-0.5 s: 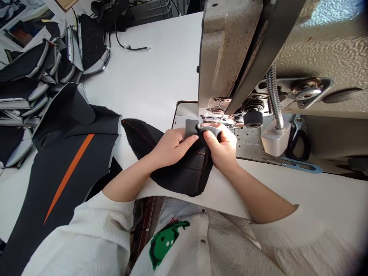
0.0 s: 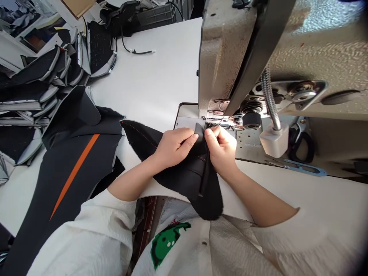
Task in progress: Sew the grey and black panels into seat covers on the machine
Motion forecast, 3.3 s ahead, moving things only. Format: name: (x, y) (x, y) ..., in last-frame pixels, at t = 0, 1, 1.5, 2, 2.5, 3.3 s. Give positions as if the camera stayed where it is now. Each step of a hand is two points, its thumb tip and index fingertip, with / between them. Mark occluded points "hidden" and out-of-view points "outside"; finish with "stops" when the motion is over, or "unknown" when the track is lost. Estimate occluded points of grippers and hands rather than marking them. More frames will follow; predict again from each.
small black panel with grey backing: (181, 170) (178, 151) (183, 134) (178, 132) (180, 131) (175, 125)
left hand: (197, 135)/(181, 146) (177, 113)/(176, 103) (162, 108)/(159, 122) (172, 131)/(180, 145) (169, 129)/(180, 133) (165, 124)/(164, 119)
right hand: (206, 129)/(216, 146) (183, 155)/(186, 160) (190, 145)/(187, 145) (188, 142)/(184, 143) (186, 142)/(188, 143) (205, 127)/(185, 133)

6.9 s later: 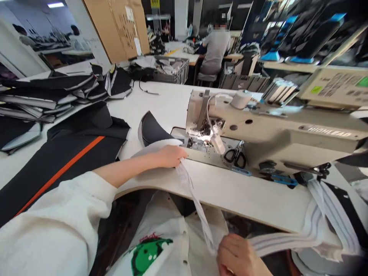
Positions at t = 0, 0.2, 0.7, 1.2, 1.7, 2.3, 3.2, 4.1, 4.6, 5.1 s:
small black panel with grey backing: (158, 140) (155, 143) (157, 141) (163, 148) (162, 150) (162, 149) (163, 146) (170, 141) (170, 140) (173, 132)
long white striped fabric tape: (210, 238) (200, 237) (182, 189) (193, 183) (186, 186) (188, 187) (190, 186) (198, 188) (196, 186) (195, 187)
left hand: (178, 162)/(181, 165) (179, 160)/(181, 162) (178, 164)/(181, 150) (180, 161)/(183, 153) (178, 156)/(181, 153) (178, 157)/(182, 150) (182, 151)/(185, 148) (184, 164)/(189, 155) (183, 158)/(190, 156) (177, 149)/(186, 153)
right hand: (216, 261)/(218, 275) outside (185, 175)/(183, 165) (190, 160)/(185, 152) (185, 167)/(184, 150) (185, 168)/(186, 154) (190, 160)/(185, 153) (193, 162)/(194, 149) (192, 160)/(189, 150) (191, 156)/(192, 150)

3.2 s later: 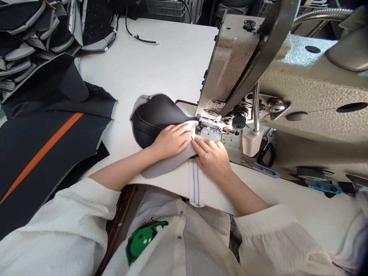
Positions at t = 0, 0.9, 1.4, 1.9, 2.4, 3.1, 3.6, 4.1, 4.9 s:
small black panel with grey backing: (163, 130) (172, 123) (172, 122) (176, 110) (181, 101) (180, 101) (177, 104) (150, 132) (148, 131)
long white striped fabric tape: (196, 186) (207, 189) (205, 187) (202, 187) (197, 184) (198, 184) (205, 192) (193, 202) (191, 198)
black-handled scissors: (266, 151) (266, 151) (266, 151) (266, 151) (266, 151) (266, 151) (266, 151) (266, 151) (260, 172)
light blue thread snips: (265, 171) (265, 171) (265, 171) (265, 171) (265, 171) (265, 171) (265, 171) (282, 185) (318, 198)
left hand: (188, 139)/(193, 133) (190, 156)/(198, 145) (189, 149)/(198, 145) (181, 135)/(194, 140) (187, 124)/(197, 129) (187, 126)/(196, 128) (183, 128)/(192, 128) (173, 164)/(172, 156) (186, 144)/(171, 149)
right hand: (199, 152)/(193, 141) (203, 154)/(205, 136) (202, 151)/(198, 137) (201, 146)/(202, 136) (199, 144)/(199, 133) (197, 150)/(201, 134) (203, 152)/(199, 146) (278, 197)/(277, 180) (256, 176)/(266, 161)

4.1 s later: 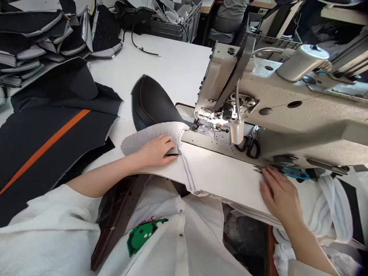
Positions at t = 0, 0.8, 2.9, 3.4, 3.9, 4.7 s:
small black panel with grey backing: (155, 126) (155, 125) (162, 125) (160, 144) (157, 168) (162, 154)
large black panel with orange stripe: (55, 142) (55, 142) (55, 142) (55, 142) (105, 178) (112, 174)
long white striped fabric tape: (193, 186) (193, 179) hidden hidden hidden hidden
black-handled scissors: (251, 143) (247, 161) hidden hidden (250, 147) (250, 147)
light blue thread snips: (265, 171) (291, 179) stops
left hand: (175, 154)/(174, 148) (187, 135)/(174, 141) (164, 157)/(173, 135) unknown
right hand: (262, 181)/(261, 167) (245, 165)/(252, 153) unknown

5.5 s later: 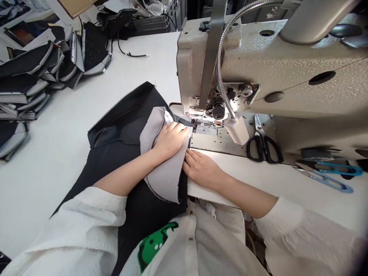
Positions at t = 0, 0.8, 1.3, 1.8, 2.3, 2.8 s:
small black panel with grey backing: (166, 157) (171, 153) (170, 153) (172, 153) (172, 139) (174, 137)
large black panel with orange stripe: (124, 172) (127, 166) (126, 166) (127, 164) (131, 181) (133, 181)
left hand: (182, 134)/(187, 131) (189, 131)/(192, 130) (191, 132)/(193, 132) (193, 131)/(192, 133) (185, 150)/(184, 150) (192, 142)/(193, 130)
right hand: (185, 164)/(181, 159) (191, 161)/(186, 157) (190, 173)/(186, 167) (191, 167)/(189, 169) (193, 172)/(185, 162) (194, 165)/(189, 161)

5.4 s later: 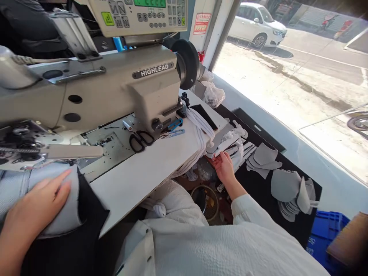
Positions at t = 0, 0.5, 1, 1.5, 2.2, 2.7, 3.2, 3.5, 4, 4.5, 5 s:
small black panel with grey backing: (40, 199) (32, 187) (24, 188) (24, 187) (22, 178) (20, 172) (13, 177) (17, 176) (25, 178) (28, 176) (23, 170)
large black panel with orange stripe: (69, 242) outside outside outside outside outside outside outside outside outside outside
short white plastic strip: (217, 153) (78, 183) (67, 190) (70, 185) (68, 176) (66, 172) (70, 167) (70, 168) (66, 169) (67, 169) (68, 166)
left hand: (69, 182)/(77, 164) (72, 181)/(81, 173) (62, 177)/(69, 167) (66, 181)/(67, 166) (70, 187)/(68, 165) (64, 174)/(66, 162) (58, 189)/(61, 183) (38, 191)/(51, 180) (54, 195)/(66, 190) (69, 195)/(72, 186) (66, 186)/(69, 175)
right hand: (219, 149)/(216, 152) (84, 191)/(88, 192) (76, 194)/(76, 196) (84, 192)/(78, 195) (84, 181)/(92, 184) (77, 186)/(84, 181) (73, 202)/(83, 205) (84, 176)/(85, 174) (74, 176)/(83, 176) (72, 177)/(88, 177) (83, 180)/(76, 174)

